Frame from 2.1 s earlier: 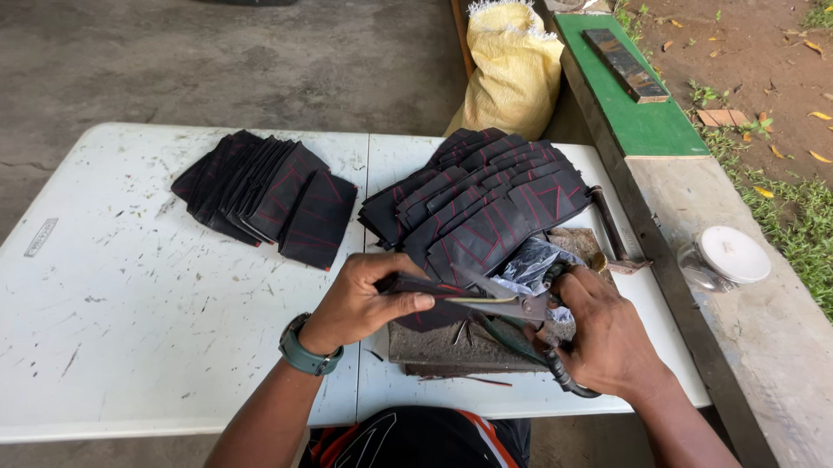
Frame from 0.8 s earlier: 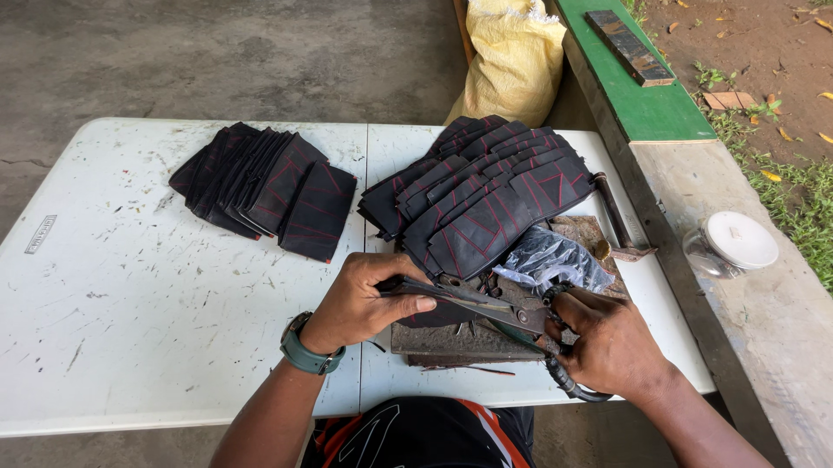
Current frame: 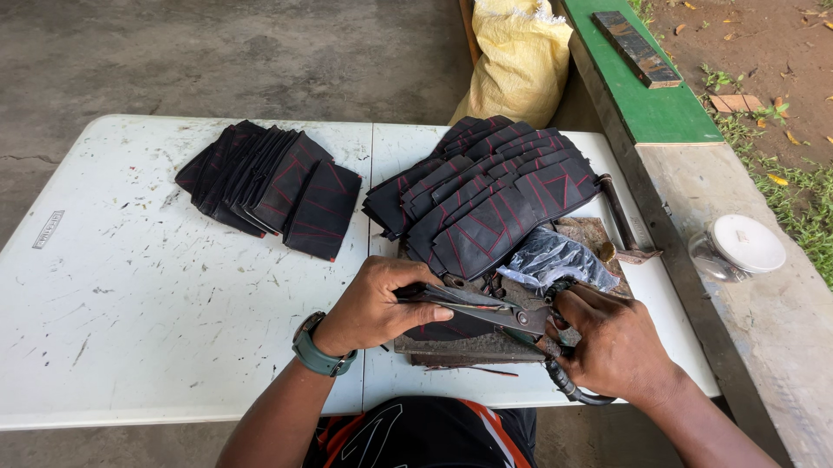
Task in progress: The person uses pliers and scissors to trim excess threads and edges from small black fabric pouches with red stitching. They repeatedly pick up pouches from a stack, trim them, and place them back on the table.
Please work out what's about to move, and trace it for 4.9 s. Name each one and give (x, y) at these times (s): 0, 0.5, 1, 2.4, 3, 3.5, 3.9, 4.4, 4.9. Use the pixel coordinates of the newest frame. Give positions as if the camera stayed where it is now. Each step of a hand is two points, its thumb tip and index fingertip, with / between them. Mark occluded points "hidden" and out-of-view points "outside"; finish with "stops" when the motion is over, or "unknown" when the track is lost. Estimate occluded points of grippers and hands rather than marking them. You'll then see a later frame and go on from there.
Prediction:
large black-handled metal scissors: (528, 320) (531, 309) (573, 279) (519, 297) (553, 261) (495, 315) (475, 320) stops
folded black pouch with red stitching: (445, 315) (450, 316) (450, 317) (441, 263) (400, 231) (387, 207) (382, 203) (384, 200) (396, 199)
left hand: (449, 317)/(442, 303) (456, 314)/(447, 303) (456, 309)/(447, 296) (432, 295)/(431, 274) (424, 279)/(419, 250) (408, 257)/(404, 224) (408, 248)/(401, 221) (411, 250)/(406, 225) (414, 249)/(411, 223)
right hand: (560, 340)/(563, 313) (544, 321)/(571, 305) (548, 302)/(557, 302) (477, 322)/(487, 310) (517, 282)/(521, 297) (479, 341)/(479, 341) (455, 340)/(458, 339) (453, 336)/(460, 345) (457, 341)/(472, 364)

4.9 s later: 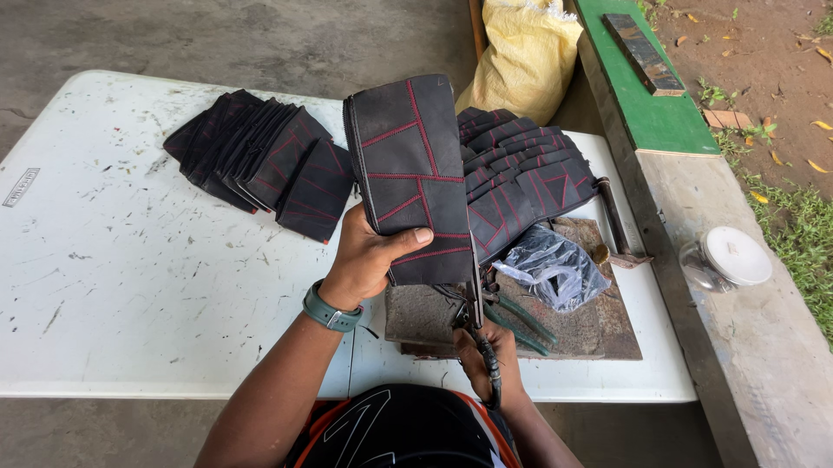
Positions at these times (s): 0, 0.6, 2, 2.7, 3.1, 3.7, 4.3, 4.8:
large black-handled metal scissors: (478, 312) (480, 320) (486, 334) (488, 319) (489, 330) (486, 306) (483, 318) (484, 343)
folded black pouch with red stitching: (411, 182) (420, 209) (426, 245) (436, 278) (437, 275) (436, 286) (430, 276) (431, 281)
left hand: (425, 235)/(423, 208) (433, 262)/(436, 240) (426, 249)/(428, 229) (438, 274)/(442, 250) (439, 272)/(441, 249) (435, 266)/(435, 245) (430, 258)/(427, 231) (429, 267)/(430, 243)
right hand: (456, 331)/(468, 355) (459, 332)/(460, 343) (459, 339)/(471, 361) (472, 321)/(455, 314) (455, 335)/(462, 352) (463, 319)/(452, 306) (472, 322)/(452, 328) (447, 339)/(450, 335)

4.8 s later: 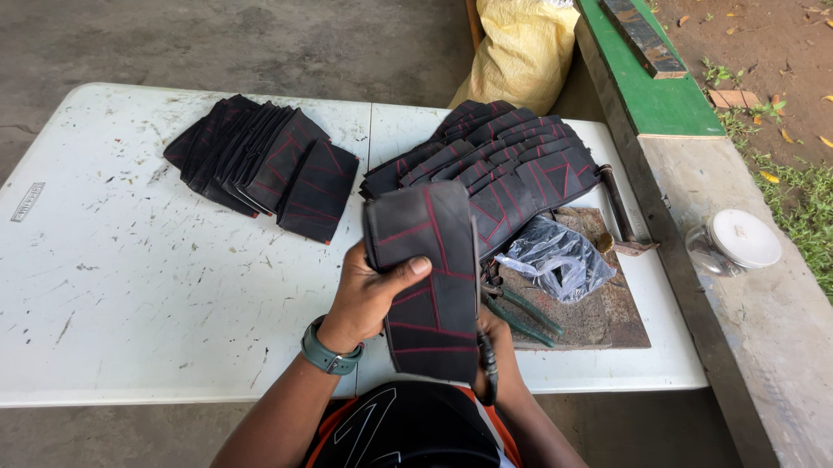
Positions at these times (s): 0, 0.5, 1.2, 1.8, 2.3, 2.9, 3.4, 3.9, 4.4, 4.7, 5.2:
large black-handled metal scissors: (484, 341) (490, 294) (490, 296) (569, 270) (554, 272) (560, 283) (529, 281) (610, 288) stops
folded black pouch with red stitching: (426, 281) (438, 308) (430, 304) (490, 267) (464, 323) (464, 244) (423, 236) (398, 216) (423, 221) (417, 207) (408, 206)
left hand: (424, 267)/(424, 243) (437, 291)/(440, 272) (430, 288)/(433, 267) (493, 319)/(482, 254) (469, 267)/(465, 261) (426, 249)/(418, 225) (439, 263)/(428, 237) (410, 247)/(402, 227) (435, 258)/(432, 234) (424, 242)/(417, 217) (410, 241)/(410, 207)
right hand: (446, 338)/(449, 334) (458, 317)/(451, 300) (473, 314)/(472, 326) (500, 297)/(498, 270) (493, 302)/(498, 274) (498, 299)/(496, 285) (493, 299)/(504, 289) (624, 285)/(640, 271) (423, 458)/(428, 455) outside (447, 348)/(464, 331)

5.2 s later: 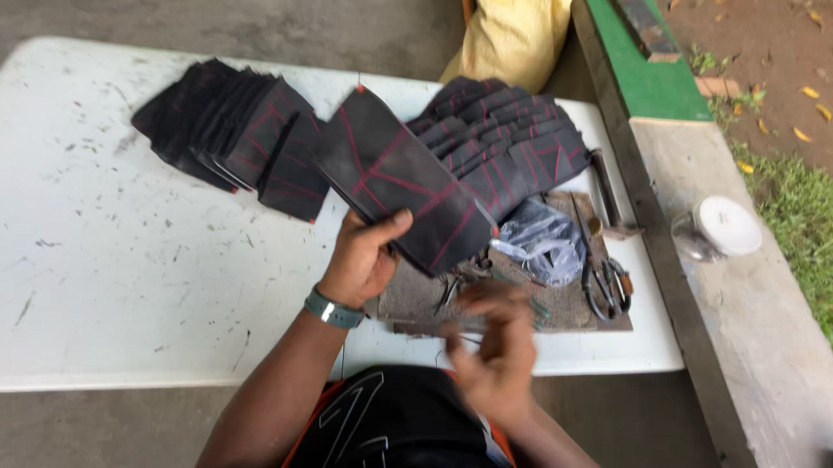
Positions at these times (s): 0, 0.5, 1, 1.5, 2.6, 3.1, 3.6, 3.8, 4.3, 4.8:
folded black pouch with red stitching: (404, 182) (463, 270) (456, 267) (424, 231) (399, 245) (313, 179) (308, 166) (302, 156) (287, 137) (295, 145)
left hand: (405, 218)/(405, 183) (452, 298)/(466, 274) (442, 292)/(451, 276) (407, 228)/(406, 207) (398, 244)/(390, 220) (301, 181)/(281, 147) (307, 172)/(276, 154) (290, 153)/(253, 122) (281, 157)/(243, 115) (337, 166)/(317, 130)
right hand: (442, 326)/(460, 309) (512, 242)/(509, 222) (503, 247)/(496, 232) (480, 257)/(467, 249) (446, 284)/(446, 259) (350, 273)/(354, 238) (303, 226)/(323, 185) (297, 219)/(314, 178) (273, 201)/(288, 158) (360, 272)/(354, 256)

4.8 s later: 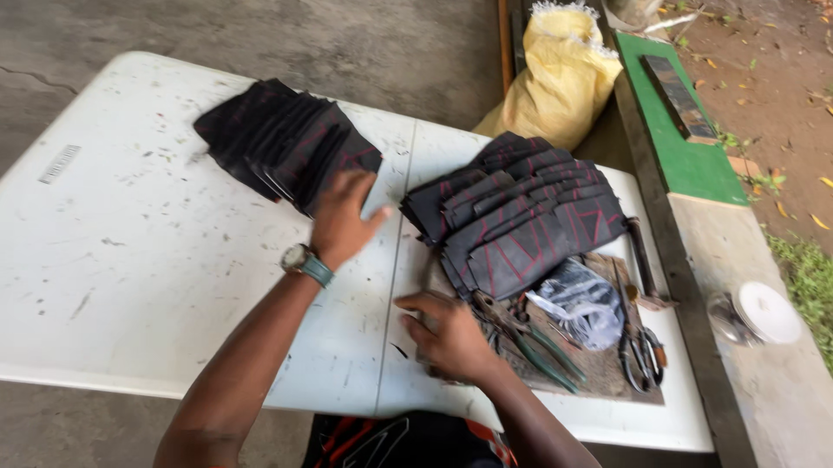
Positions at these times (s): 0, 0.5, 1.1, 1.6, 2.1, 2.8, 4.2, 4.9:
large black-handled metal scissors: (635, 338) (635, 338) (635, 338) (635, 338) (635, 338) (635, 338) (635, 321) (571, 355)
long unfolded black pouch with red stitching: (553, 243) (553, 243) (549, 233) (462, 277) (450, 282) hidden (481, 307) (472, 324)
green-handled pliers: (531, 341) (543, 336) (585, 358) (599, 358) (616, 368) (651, 377) stops
left hand: (390, 210)/(374, 172) (506, 264)/(487, 230) (511, 255)/(500, 237) (461, 379)/(456, 365) (510, 200)/(495, 146) unknown
right hand: (408, 321)/(402, 303) (558, 363)/(558, 331) (586, 378)/(587, 350) (591, 378)/(595, 359) (594, 345)/(599, 335) (613, 330)/(605, 321) (650, 342)/(659, 318) (578, 374)/(597, 357)

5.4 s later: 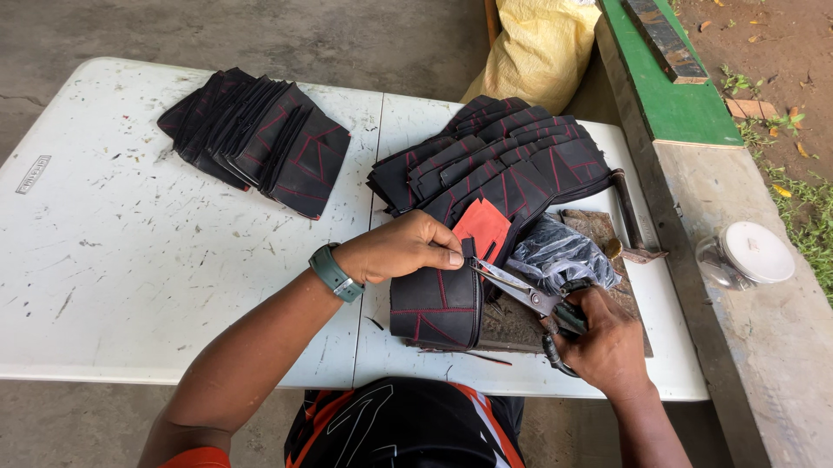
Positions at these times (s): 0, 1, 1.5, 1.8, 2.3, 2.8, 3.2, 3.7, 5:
large black-handled metal scissors: (540, 303) (627, 297) (619, 311) (604, 319) (557, 280) (569, 283) (572, 294) (579, 293) (641, 312)
long unfolded black pouch with red stitching: (446, 296) (416, 243) (389, 304) (385, 306) (382, 319) (380, 319) (369, 323) (368, 321) (334, 223)
left hand: (459, 264)/(463, 266) (326, 190)/(323, 196) (331, 271)/(305, 247) (495, 305)/(482, 276) (499, 285)/(494, 263) (483, 274)/(488, 250) (476, 284)/(489, 265) (475, 286)/(485, 268) (221, 235)/(185, 236)
right hand: (555, 326)/(571, 304) (615, 306)/(629, 314) (607, 315)/(624, 322) (595, 323)/(612, 327) (527, 287)/(561, 275) (550, 290)/(582, 279) (593, 319)/(613, 295) (604, 307)/(622, 295) (570, 270)/(565, 261)

